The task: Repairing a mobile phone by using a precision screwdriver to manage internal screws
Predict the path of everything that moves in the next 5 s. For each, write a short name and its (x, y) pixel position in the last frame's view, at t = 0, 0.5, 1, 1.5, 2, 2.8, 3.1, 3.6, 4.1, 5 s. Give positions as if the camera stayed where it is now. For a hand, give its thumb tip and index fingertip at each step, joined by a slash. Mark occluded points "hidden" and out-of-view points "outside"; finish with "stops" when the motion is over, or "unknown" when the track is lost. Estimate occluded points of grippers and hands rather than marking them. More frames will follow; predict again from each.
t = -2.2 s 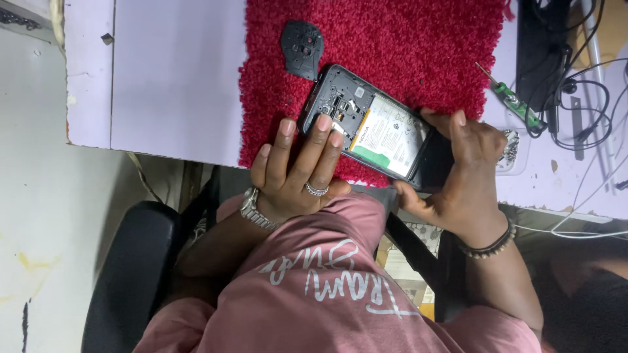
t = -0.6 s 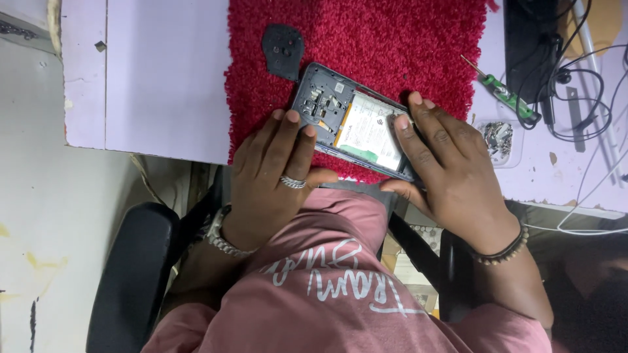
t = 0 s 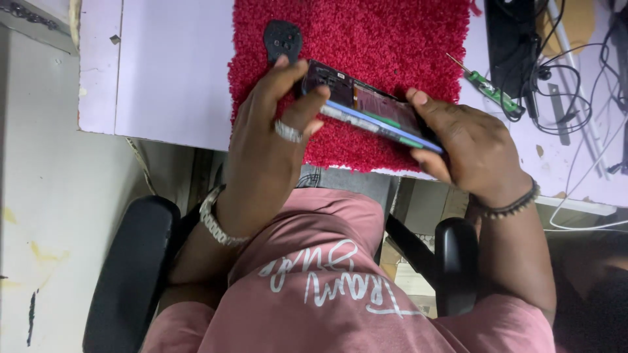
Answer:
opened Nokia smartphone: (373, 110) (353, 131) (339, 142) (333, 140) (381, 144) (398, 155) (403, 162) (402, 161) (394, 157) (375, 152)
left hand: (316, 122)/(327, 89) (315, 169)/(284, 76) (260, 139)/(311, 53) (305, 151)/(311, 54) (323, 183)/(286, 79) (353, 149)/(362, 107) (363, 142)/(367, 139) (411, 154)/(402, 149) (411, 162)/(423, 156) (451, 192)/(449, 190)
right hand: (414, 154)/(419, 98) (414, 152)/(408, 137) (347, 219)/(346, 173) (347, 207)/(334, 177) (405, 197)/(411, 155) (426, 186)/(426, 154) (427, 187)/(418, 151) (428, 188)/(419, 157) (424, 187)/(419, 157) (428, 189)/(490, 141)

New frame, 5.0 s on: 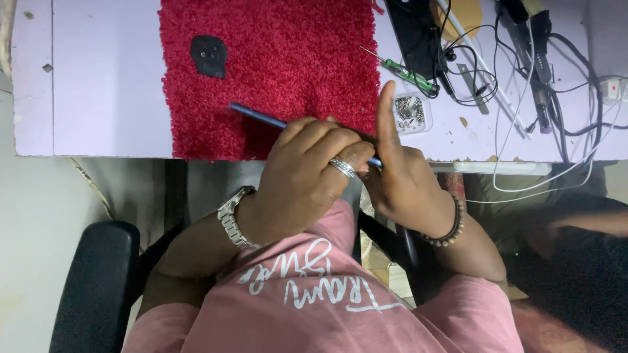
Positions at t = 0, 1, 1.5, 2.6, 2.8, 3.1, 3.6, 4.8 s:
opened Nokia smartphone: (299, 129) (288, 82) (328, 100) (340, 96) (338, 103) (336, 116) (277, 82) (307, 117)
black camera cover piece: (208, 56) (208, 56) (208, 56) (208, 56) (208, 56) (208, 56) (208, 56) (287, 122)
left hand: (364, 149)/(366, 150) (222, 87)/(218, 66) (316, 90)/(322, 83) (303, 89)/(314, 84) (311, 104)/(305, 94) (312, 110)/(313, 103) (257, 97)/(272, 73) (311, 148)/(234, 74)
right hand: (362, 161)/(392, 103) (325, 124)/(331, 75) (348, 107)/(331, 93) (353, 116)/(379, 55) (362, 121)/(358, 93) (365, 132)/(356, 105) (325, 127)/(326, 88) (337, 157)/(318, 127)

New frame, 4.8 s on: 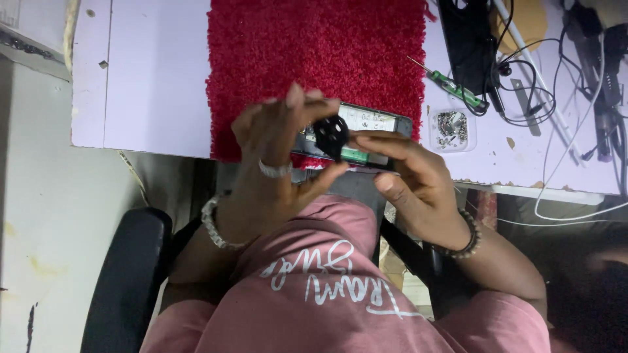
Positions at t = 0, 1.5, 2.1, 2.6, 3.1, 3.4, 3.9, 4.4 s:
opened Nokia smartphone: (355, 135) (340, 124) (348, 121) (352, 129) (349, 128) (346, 130) (294, 114) (279, 120)
black camera cover piece: (331, 135) (305, 119) (304, 116) (312, 123) (312, 122) (312, 123) (266, 100) (246, 102)
left hand: (352, 162)/(291, 94) (316, 179)/(305, 119) (316, 162)/(307, 121) (313, 171)/(304, 120) (313, 168)/(308, 121) (312, 169)/(305, 121) (306, 199)/(294, 116) (336, 172)/(334, 155)
right hand: (380, 177)/(361, 143) (322, 145)/(325, 105) (312, 164)/(314, 133) (329, 169)/(334, 133) (328, 162)/(329, 131) (350, 158)/(354, 120) (302, 157)/(333, 80) (430, 143)/(491, 111)

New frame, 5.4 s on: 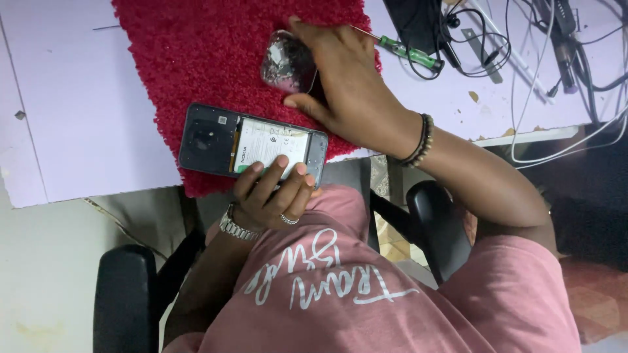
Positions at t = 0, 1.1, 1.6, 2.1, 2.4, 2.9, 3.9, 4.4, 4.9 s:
clear plastic box of screws: (289, 62) (294, 66) (294, 66) (292, 71) (294, 75) (293, 77) (291, 76) (289, 75) (296, 70)
green precision screwdriver: (404, 51) hidden hidden outside outside (337, 79) (330, 66) (328, 62) (337, 31)
left hand: (311, 182)/(310, 181) (323, 184)/(303, 164) unknown
right hand: (282, 101)/(292, 27) outside/(405, 13) unknown

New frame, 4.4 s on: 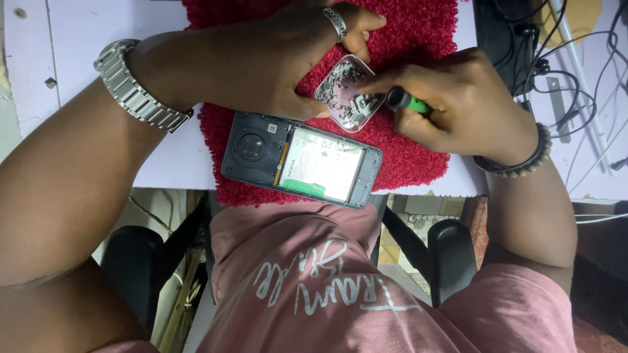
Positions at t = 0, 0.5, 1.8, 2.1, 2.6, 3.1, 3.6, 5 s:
clear plastic box of screws: (350, 93) (360, 90) (361, 89) (361, 89) (361, 90) (361, 89) (374, 95) (374, 95)
green precision screwdriver: (408, 102) (428, 71) (478, 52) (438, 69) (437, 61) (451, 42) (498, 120) (480, 119)
left hand: (325, 107)/(372, 49) (334, 123)/(388, 19) (331, 121)/(386, 13) (335, 123)/(390, 17) (337, 116)/(389, 15) (340, 124)/(397, 39) (354, 111)/(362, 101) (362, 203)/(376, 174)
right hand: (397, 100)/(363, 95) (409, 75)/(382, 73) (513, 59)/(559, 58) (458, 63)/(527, 41) (458, 56)/(524, 35) (494, 40)/(571, 2) (524, 113)/(603, 92) (499, 115)/(558, 93)

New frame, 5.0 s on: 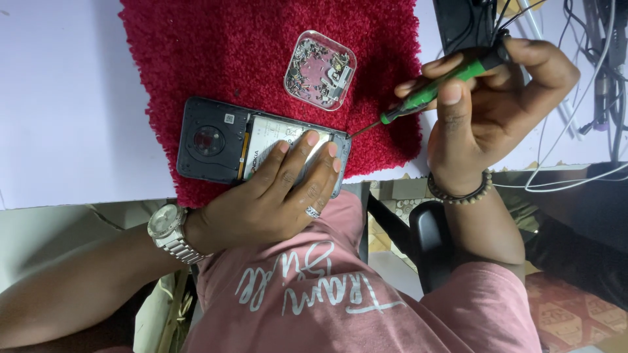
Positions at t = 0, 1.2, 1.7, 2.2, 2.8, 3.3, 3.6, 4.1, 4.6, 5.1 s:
green precision screwdriver: (435, 90) (444, 110) (438, 104) (446, 107) (439, 135) (434, 138) (432, 144) (442, 125) (425, 142) (396, 143)
left hand: (328, 192)/(341, 160) (329, 184)/(341, 160) (355, 206)/(345, 147) (349, 188)/(341, 142) (334, 156)/(328, 169) (336, 160)/(329, 169) (332, 155)/(326, 170) (329, 175)/(334, 163) (328, 179)/(330, 160) (328, 185)/(331, 157)
right hand: (453, 83)/(510, 53) (461, 100)/(532, 83) (456, 98)/(520, 78) (461, 96)/(534, 78) (456, 126)/(532, 110) (511, 118)/(420, 126) (510, 132)/(419, 133) (459, 115)/(535, 106) (416, 166)/(503, 135) (370, 166)/(378, 128)

